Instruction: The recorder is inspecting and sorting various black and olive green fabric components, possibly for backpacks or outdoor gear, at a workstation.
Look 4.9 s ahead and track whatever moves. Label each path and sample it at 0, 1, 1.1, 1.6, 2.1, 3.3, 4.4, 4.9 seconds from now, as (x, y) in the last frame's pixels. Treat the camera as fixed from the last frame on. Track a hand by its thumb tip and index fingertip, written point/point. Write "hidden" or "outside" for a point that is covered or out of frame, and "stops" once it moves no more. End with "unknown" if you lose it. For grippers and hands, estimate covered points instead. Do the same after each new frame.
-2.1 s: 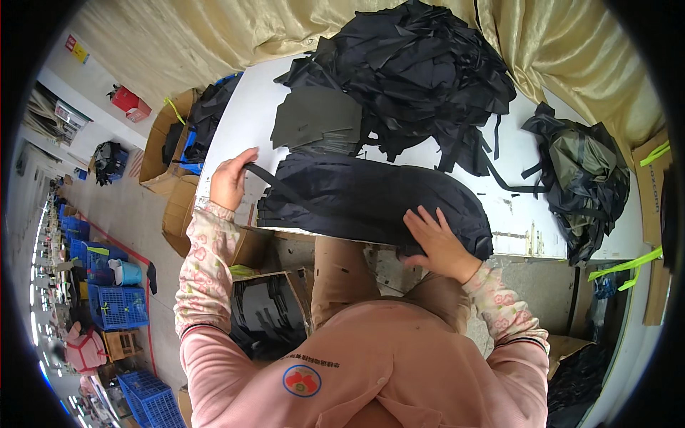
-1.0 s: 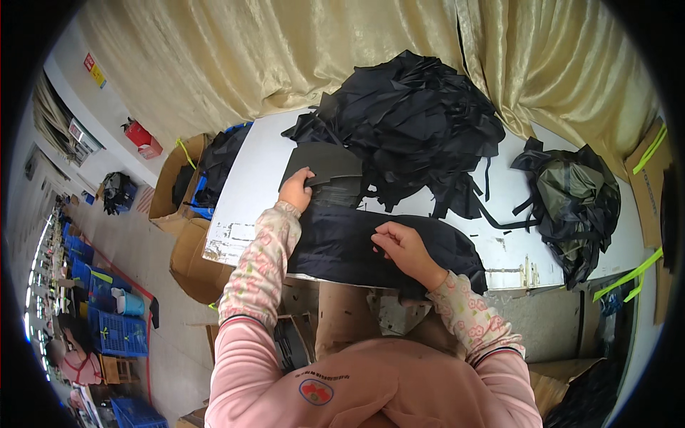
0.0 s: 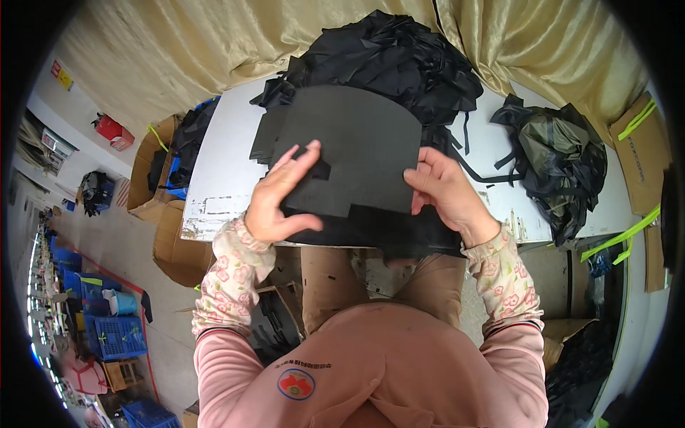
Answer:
dark gray curved panel with strap: (348, 153) (415, 210) (415, 209) (412, 208) (412, 208) (416, 207) (401, 211) (401, 211)
left hand: (310, 204)/(315, 154) (295, 217)/(299, 219) (355, 244)/(370, 250) (402, 233)/(408, 227) (403, 241)/(407, 230) (404, 273)/(422, 234) (348, 194)/(339, 173) (321, 187)/(319, 176)
right hand: (411, 178)/(403, 164) (457, 222)/(455, 220) (460, 219)/(456, 216) (456, 223)/(455, 219) (456, 226)/(458, 223) (456, 194)/(458, 192) (385, 141)/(385, 130) (376, 138)/(376, 128)

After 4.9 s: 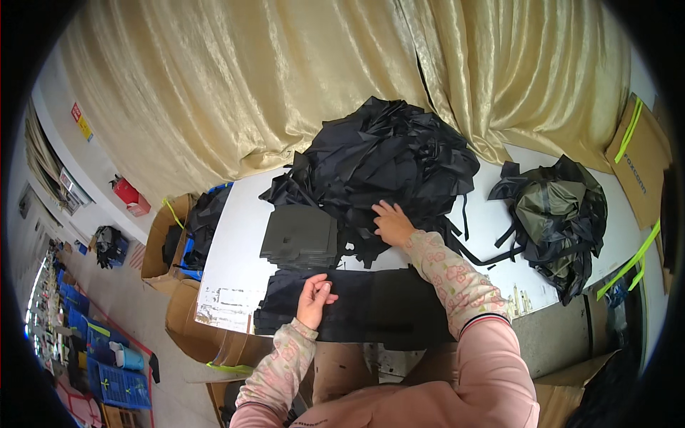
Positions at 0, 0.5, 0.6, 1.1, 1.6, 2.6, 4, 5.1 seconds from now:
long black fabric piece with strap: (380, 225) (368, 214) (353, 235) (339, 261) (326, 284) (249, 270) (375, 306) (365, 308)
left hand: (329, 287)/(328, 277) (315, 275)/(318, 268) (320, 272)/(319, 261) unknown
right hand: (382, 234)/(381, 223) (356, 266)/(355, 252) (346, 305)/(339, 291) (390, 257)/(379, 227) (374, 266)/(371, 257) (125, 122)/(133, 149) (475, 313)/(480, 321) (425, 368)/(409, 343)

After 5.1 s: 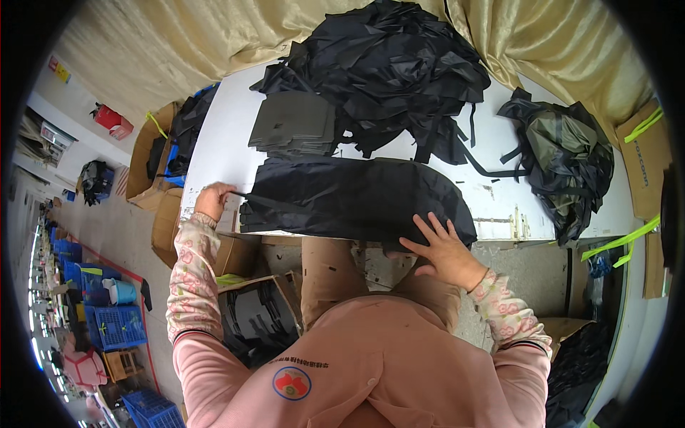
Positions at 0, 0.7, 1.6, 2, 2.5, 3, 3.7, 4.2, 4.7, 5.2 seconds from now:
long black fabric piece with strap: (359, 199) (338, 198) stops
dark gray curved panel with strap: (292, 118) (292, 119) (319, 108) (376, 151) (353, 140) (416, 206) stops
left hand: (230, 198)/(236, 191) (286, 149)/(274, 116) (289, 145)/(293, 124) (308, 178)/(333, 147) (265, 173)/(256, 135) (208, 199)/(201, 194) (390, 224)/(402, 221) (402, 230)/(408, 224) (405, 268)/(416, 280) (400, 267)/(419, 225)
right hand: (421, 273)/(406, 242) (353, 180)/(347, 171) (336, 160)/(341, 163) (352, 165)/(346, 143) (414, 173)/(407, 161) (455, 220)/(455, 214) (462, 213)/(459, 207) (457, 218)/(459, 210) (455, 218)/(458, 215) (457, 195)/(460, 191)

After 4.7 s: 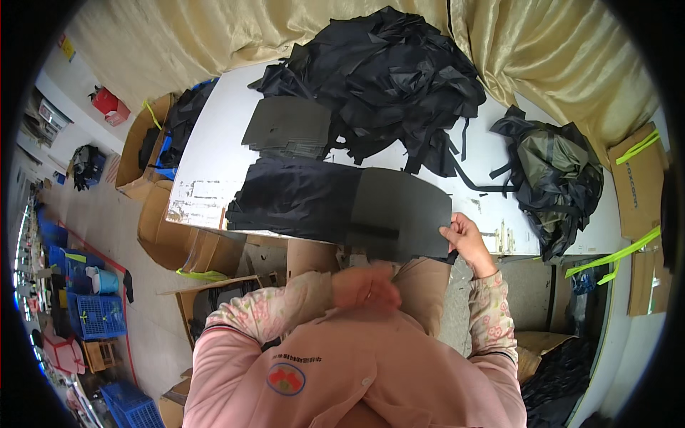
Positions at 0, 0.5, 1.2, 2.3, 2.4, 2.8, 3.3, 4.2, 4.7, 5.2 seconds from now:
dark gray curved panel with strap: (399, 214) (402, 209) (414, 222) stops
long black fabric piece with strap: hidden hidden (389, 117) (371, 138) (377, 138) (370, 185) (388, 216) (388, 216) (388, 216) (336, 225)
long black fabric piece with strap: hidden hidden hidden (405, 99) (406, 99) (394, 107) (389, 116) (410, 121) stops
left hand: (389, 275)/(399, 288) (384, 274)/(405, 233) (369, 215)/(358, 174) (337, 83)/(345, 85) (347, 99)/(344, 83) (366, 132)/(359, 104) (352, 169)/(336, 141) (336, 173)/(337, 168) (319, 220)/(324, 215) (282, 199)/(306, 177)
right hand: (441, 229)/(444, 226) (444, 206)/(448, 203) (387, 143)/(390, 123) (437, 62)/(439, 65) (440, 55)/(441, 62) (434, 42)/(428, 53) outside (397, 158)/(396, 129) (364, 159)/(344, 144) (365, 175)/(363, 174)

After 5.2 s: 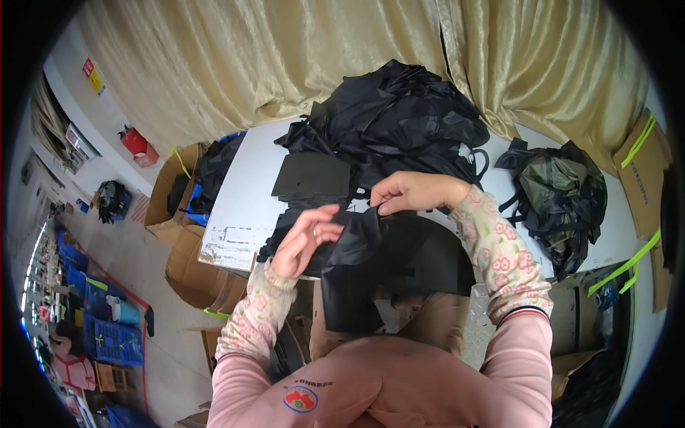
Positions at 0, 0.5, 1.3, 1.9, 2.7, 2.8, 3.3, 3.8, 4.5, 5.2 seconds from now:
long black fabric piece with strap: (359, 262) (394, 244) (361, 219) (368, 248) (353, 246) stops
dark gray curved panel with strap: (311, 175) (311, 175) (311, 175) (311, 175) (311, 175) (315, 175) (368, 191) (369, 192) (417, 251) (412, 252)
left hand: (313, 240)/(332, 223) (356, 278)/(377, 265) (259, 226)/(261, 219) (288, 254)/(293, 235) (300, 205)/(298, 187) (295, 198)/(297, 182) (336, 230)/(341, 204) (321, 228)/(343, 197) (238, 240)/(231, 235) (401, 271)/(407, 268)
right hand: (381, 219)/(379, 218) (405, 206)/(405, 197) (476, 209)/(475, 203) (438, 277)/(435, 267) (366, 249)/(365, 255) (366, 252)/(364, 256) (349, 219)/(350, 223) (414, 218)/(404, 200) (453, 265)/(456, 258) (453, 262)/(454, 256)

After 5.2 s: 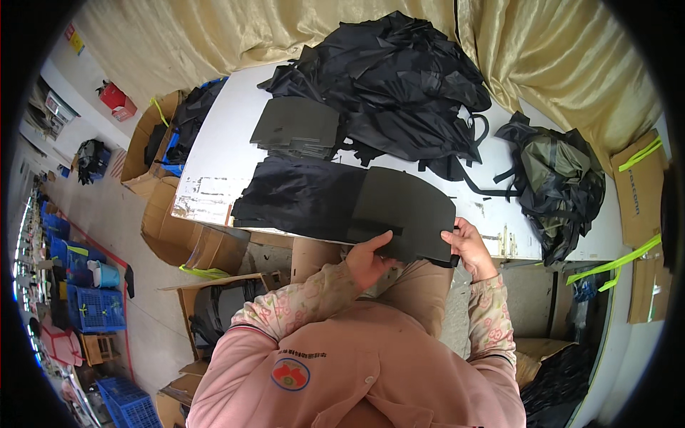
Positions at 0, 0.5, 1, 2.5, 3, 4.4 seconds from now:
long black fabric piece with strap: (412, 133) (412, 133) (412, 133) (337, 177) (327, 183) (358, 159)
left hand: (388, 234)/(395, 230) (384, 242)/(392, 239) (383, 276)/(406, 244) (324, 120)/(327, 114) (315, 134)/(314, 122) (249, 170)/(251, 164)
right hand: (444, 230)/(445, 223) (444, 236)/(449, 224) (458, 177)/(458, 171) (367, 171)/(372, 164) (363, 172)/(366, 161) (479, 179)/(467, 172)

